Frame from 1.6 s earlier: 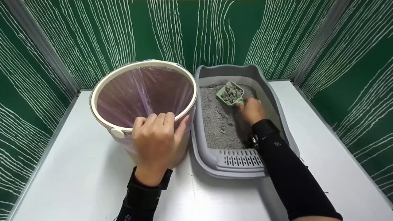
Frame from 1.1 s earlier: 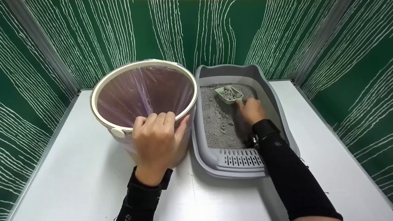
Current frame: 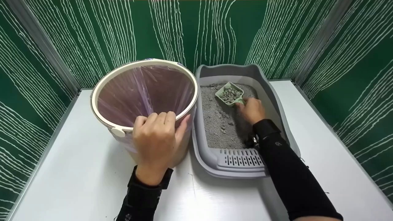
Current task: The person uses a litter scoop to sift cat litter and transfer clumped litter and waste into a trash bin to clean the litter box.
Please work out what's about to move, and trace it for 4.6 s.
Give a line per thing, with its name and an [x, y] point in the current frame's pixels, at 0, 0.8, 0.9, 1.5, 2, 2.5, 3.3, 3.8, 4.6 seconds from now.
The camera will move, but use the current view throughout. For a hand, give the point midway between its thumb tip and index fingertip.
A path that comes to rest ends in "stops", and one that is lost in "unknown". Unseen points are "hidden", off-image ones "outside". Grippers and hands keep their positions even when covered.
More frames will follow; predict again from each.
green litter scoop: [230, 95] [229, 94] [229, 95] [231, 93] [232, 73] [193, 60] [165, 76] [164, 74] hidden
right hand: [248, 99] [246, 101] [247, 100] [249, 97] [250, 81] [220, 68] [193, 79] [196, 75] unknown

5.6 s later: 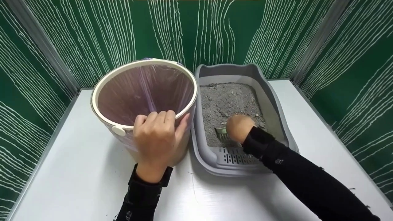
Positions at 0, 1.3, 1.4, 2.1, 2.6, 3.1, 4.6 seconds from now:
green litter scoop: hidden [219, 97] [222, 94] [226, 91] [226, 91] [224, 91] [223, 93]

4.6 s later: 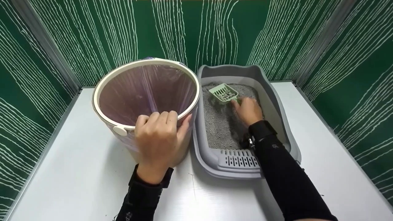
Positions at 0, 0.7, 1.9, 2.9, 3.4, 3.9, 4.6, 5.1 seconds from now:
green litter scoop: [225, 94] [226, 91] [186, 65] [168, 73] [187, 50] [236, 105] [212, 139] [207, 121]
right hand: [243, 99] [243, 99] [214, 73] [199, 77] [219, 59] [253, 108] [232, 139] [225, 121]

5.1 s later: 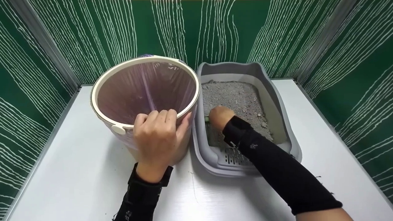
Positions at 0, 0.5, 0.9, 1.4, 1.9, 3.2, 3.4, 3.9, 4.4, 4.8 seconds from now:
green litter scoop: [207, 120] [207, 115] [208, 113] [209, 110] [213, 97] [223, 86] [222, 86] [221, 85] [221, 83] [226, 79]
right hand: [225, 120] [223, 120] [222, 115] [223, 112] [226, 103] [238, 96] [237, 96] [237, 93] [238, 96] [240, 89]

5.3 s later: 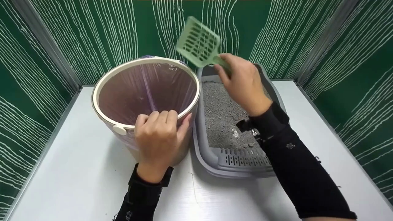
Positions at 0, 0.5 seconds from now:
green litter scoop: [200, 44] [171, 74]
right hand: [225, 61] [203, 79]

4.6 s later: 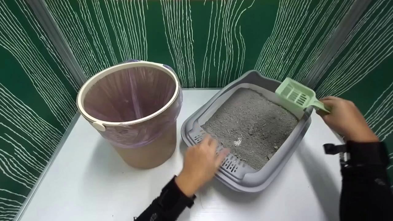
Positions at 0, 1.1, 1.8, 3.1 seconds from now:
green litter scoop: hidden [287, 114] [270, 123] [268, 120]
gray litter box: [248, 130] [246, 126] [244, 121] [243, 126]
left hand: [230, 146] [244, 169] [205, 144] [206, 144]

